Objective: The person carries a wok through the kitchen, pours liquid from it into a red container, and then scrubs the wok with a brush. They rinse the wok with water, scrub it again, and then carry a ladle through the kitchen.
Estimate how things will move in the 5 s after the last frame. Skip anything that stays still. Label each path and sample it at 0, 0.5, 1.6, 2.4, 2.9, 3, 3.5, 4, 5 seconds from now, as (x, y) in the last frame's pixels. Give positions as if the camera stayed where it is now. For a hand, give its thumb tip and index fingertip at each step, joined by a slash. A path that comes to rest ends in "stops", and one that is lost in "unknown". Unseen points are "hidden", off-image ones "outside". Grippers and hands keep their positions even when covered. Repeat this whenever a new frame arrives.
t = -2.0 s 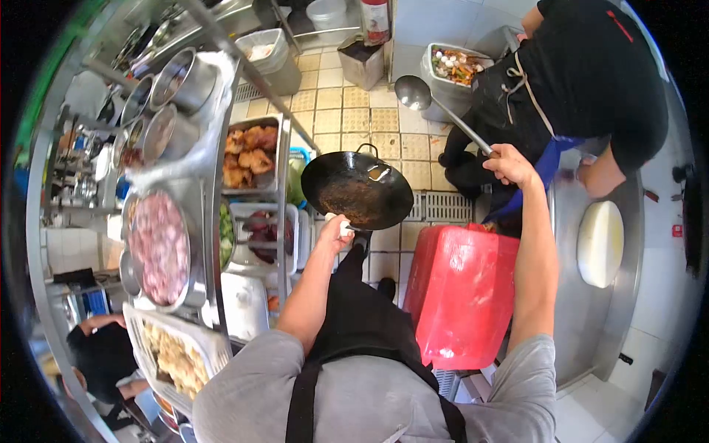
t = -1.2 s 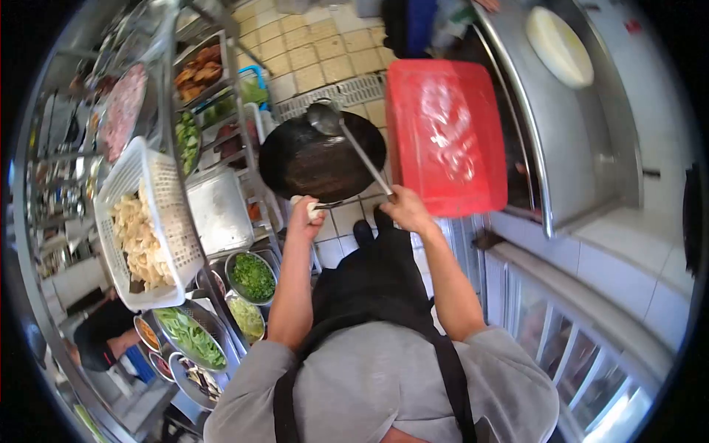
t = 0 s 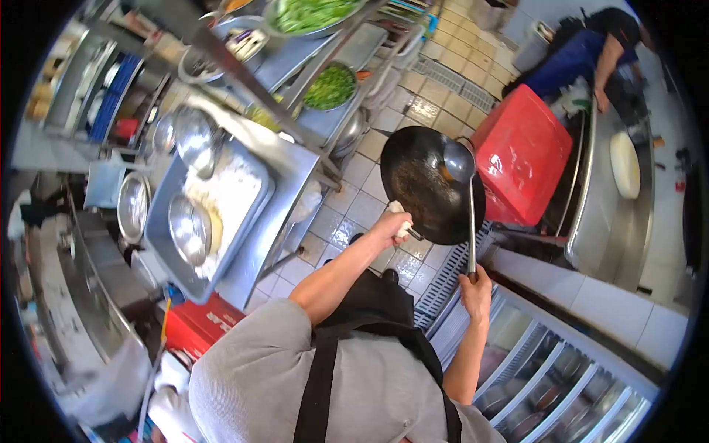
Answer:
black wok: (432, 185) (409, 267) (355, 336) (316, 355) (247, 371) (229, 367) (151, 315) (111, 246) (113, 89)
long steel ladle: (471, 199) (442, 271) (383, 338) (330, 352) (250, 364) (231, 361) (152, 313) (105, 238) (114, 85)
left hand: (411, 220)/(406, 219) (400, 303)/(397, 304) (355, 361)/(354, 360) (335, 384)/(336, 384) (273, 392)/(275, 393) (252, 387)/(254, 388) (169, 339)/(171, 339) (119, 272)/(121, 273) (107, 110)/(108, 112)
right hand: (462, 277)/(466, 271) (477, 326)/(481, 312) (430, 385)/(431, 371) (389, 374)/(382, 363) (290, 372)/(281, 361) (265, 369)/(258, 358) (179, 333)/(175, 321) (119, 262)/(121, 255) (109, 108)/(117, 100)

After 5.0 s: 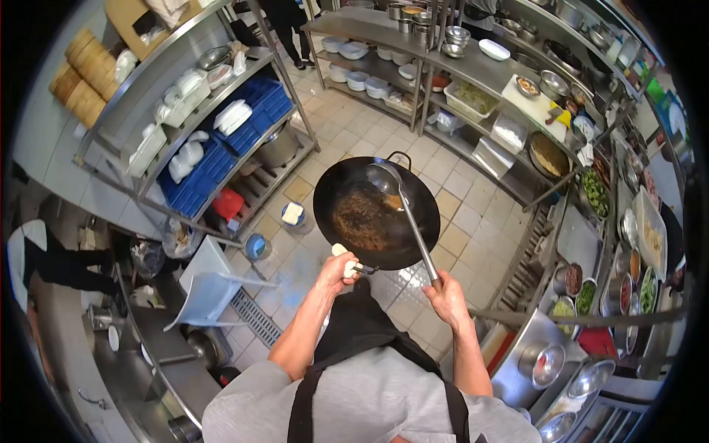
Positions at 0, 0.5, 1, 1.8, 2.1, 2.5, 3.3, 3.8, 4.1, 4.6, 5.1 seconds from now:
black wok: (377, 213) (382, 96) (350, 38) (289, 16) (274, 17) (273, 13) outside outside outside outside outside
long steel ladle: (411, 221) (407, 94) (373, 34) (308, 12) (289, 11) (284, 11) outside outside outside outside outside
left hand: (354, 256)/(354, 260) (361, 117)/(360, 120) (340, 51)/(341, 54) (287, 24)/(287, 26) (273, 23)/(273, 25) (268, 19)/(268, 20) outside outside outside outside outside
right hand: (425, 289)/(436, 273) (424, 138)/(430, 135) (396, 52)/(398, 50) (326, 15)/(328, 16) (306, 13)/(307, 13) (290, 13)/(293, 14) (303, 1)/(307, 2) outside outside outside outside

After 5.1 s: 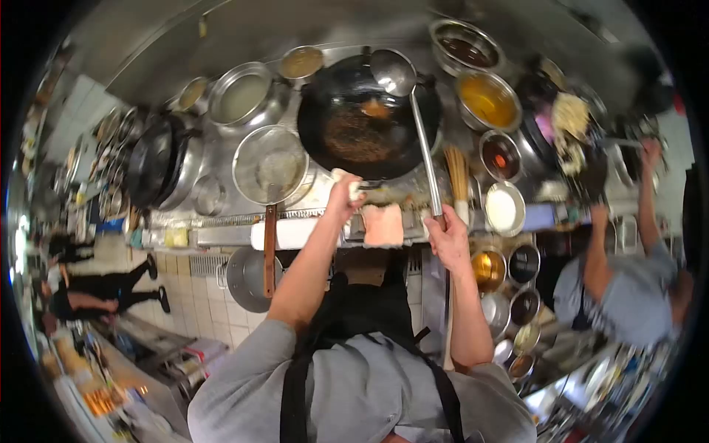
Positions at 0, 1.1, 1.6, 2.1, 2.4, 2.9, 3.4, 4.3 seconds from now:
long steel ladle: (419, 124) (234, 93) (273, 85) (333, 103) (404, 92) (397, 152) (269, 94) (213, 104)
wire strainer with wooden handle: (270, 177) (270, 177) (270, 177) (236, 174) (211, 176) (259, 172) (268, 175) (268, 175)
left hand: (356, 177)/(356, 178) (300, 322)/(303, 329) (228, 272)/(246, 261) (237, 249)/(245, 248) (241, 241)/(227, 243) (261, 244)/(267, 243) (250, 259)/(254, 259) (224, 306)/(224, 302)
right hand: (427, 219)/(429, 212) (259, 92)/(261, 98) (339, 75)/(337, 91) (386, 106)/(381, 119) (446, 121)/(451, 131) (436, 208)/(436, 211) (309, 156)/(317, 155) (267, 111)/(264, 118)

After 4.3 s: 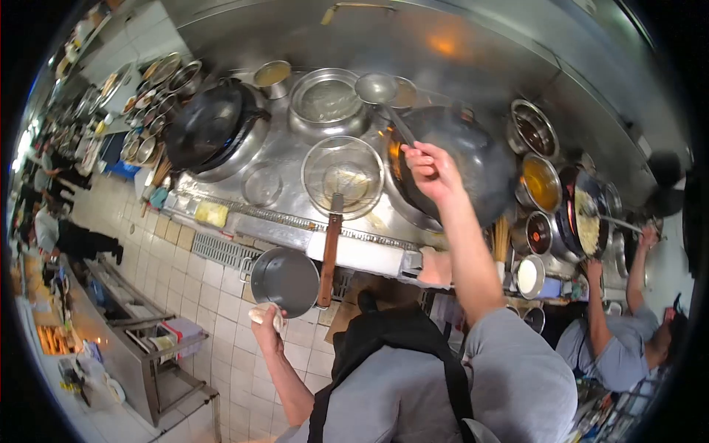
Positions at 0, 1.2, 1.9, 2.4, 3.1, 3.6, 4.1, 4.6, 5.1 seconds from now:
long steel ladle: (393, 115) (351, 225) (360, 240) (359, 235) (368, 241) stops
bamboo wok brush: (501, 246) (510, 248) (484, 215) (458, 184) (493, 200) (456, 164) (458, 154) (458, 166) (455, 164)
left hand: (273, 307)/(268, 303) (377, 269)/(370, 266) (380, 310)/(375, 309) (385, 275)/(382, 278) (413, 192)/(406, 195) (449, 221)/(446, 228) (457, 226)/(458, 231) stops
right hand: (419, 143)/(411, 147) (491, 278)/(502, 267) (495, 224)/(493, 214) (467, 204)/(469, 194) (499, 227)/(503, 217) (463, 178)/(465, 176) (457, 177)/(461, 172) (460, 187)/(462, 182) (458, 187)/(459, 181)

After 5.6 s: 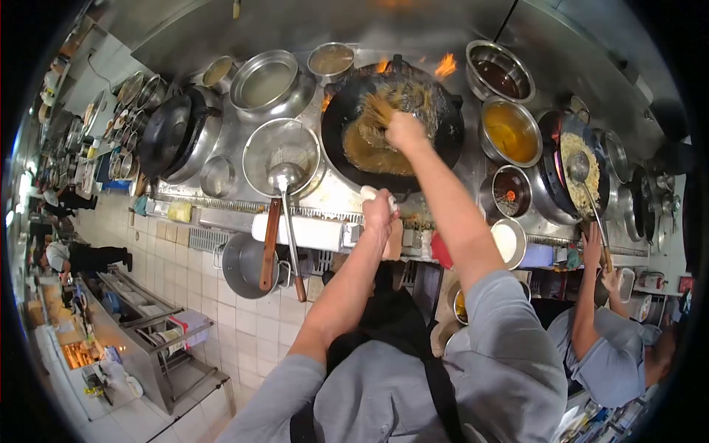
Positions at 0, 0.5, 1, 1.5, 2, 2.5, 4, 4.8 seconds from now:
black wok: (392, 130) (392, 132) (392, 133) (384, 148) (384, 163) (418, 153) (389, 127) (383, 124)
long steel ladle: (289, 219) (289, 219) (289, 219) (289, 219) (289, 219) (289, 219) (289, 219) (263, 92)
bamboo wok brush: (382, 113) (417, 109) (431, 109) (405, 184) (471, 230) (464, 202) (453, 219) (453, 219)
left hand: (387, 190)/(390, 195) (388, 192)/(390, 197) (384, 192)/(385, 196) (358, 205)/(360, 209) (341, 216)/(337, 213) (375, 194)/(355, 190) (376, 186)/(379, 196) (210, 330)/(206, 332)
right hand: (393, 128)/(396, 127) (425, 132)/(425, 129) (440, 131)/(439, 128) (445, 197)/(439, 191) (480, 255)/(484, 248) (461, 207)/(455, 209) (374, 271)/(379, 263) (251, 126)/(255, 123)

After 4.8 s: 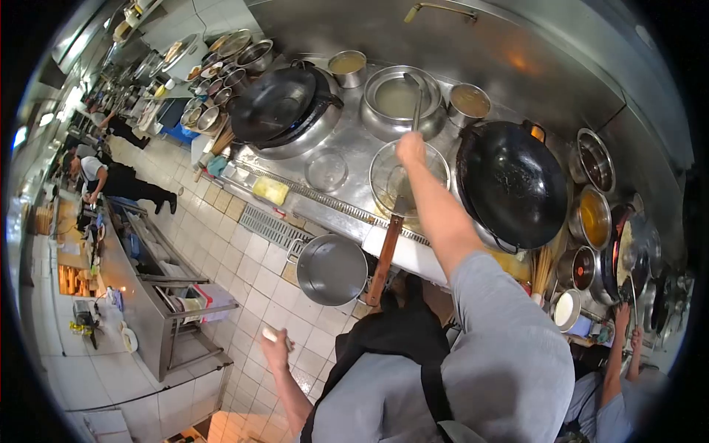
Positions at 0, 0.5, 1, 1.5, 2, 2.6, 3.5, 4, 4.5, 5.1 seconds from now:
long steel ladle: (418, 109) (450, 113) (530, 203) (432, 85) (417, 110) (461, 96) (412, 110) (525, 158) (485, 145) (404, 122)
wire strainer with wooden handle: (401, 190) (401, 190) (401, 190) (401, 190) (401, 190) (401, 190) (401, 190) (401, 190) (396, 184) (340, 154)
left hand: (285, 331)/(277, 331) (322, 348)/(317, 348) (323, 329)/(320, 327) (324, 337)/(318, 335) (337, 360)/(334, 363) (326, 339)/(323, 339) (334, 361)/(330, 362) (321, 317)/(322, 319) (377, 261)/(379, 260) (354, 236)/(340, 233)
right hand: (403, 138)/(407, 137) (464, 138)/(454, 140) (543, 218)/(542, 222) (427, 109)/(430, 118) (404, 144)/(404, 145) (484, 106)/(466, 106) (427, 118)/(420, 118) (546, 185)/(533, 185) (467, 207)/(478, 196) (407, 144)/(405, 145)

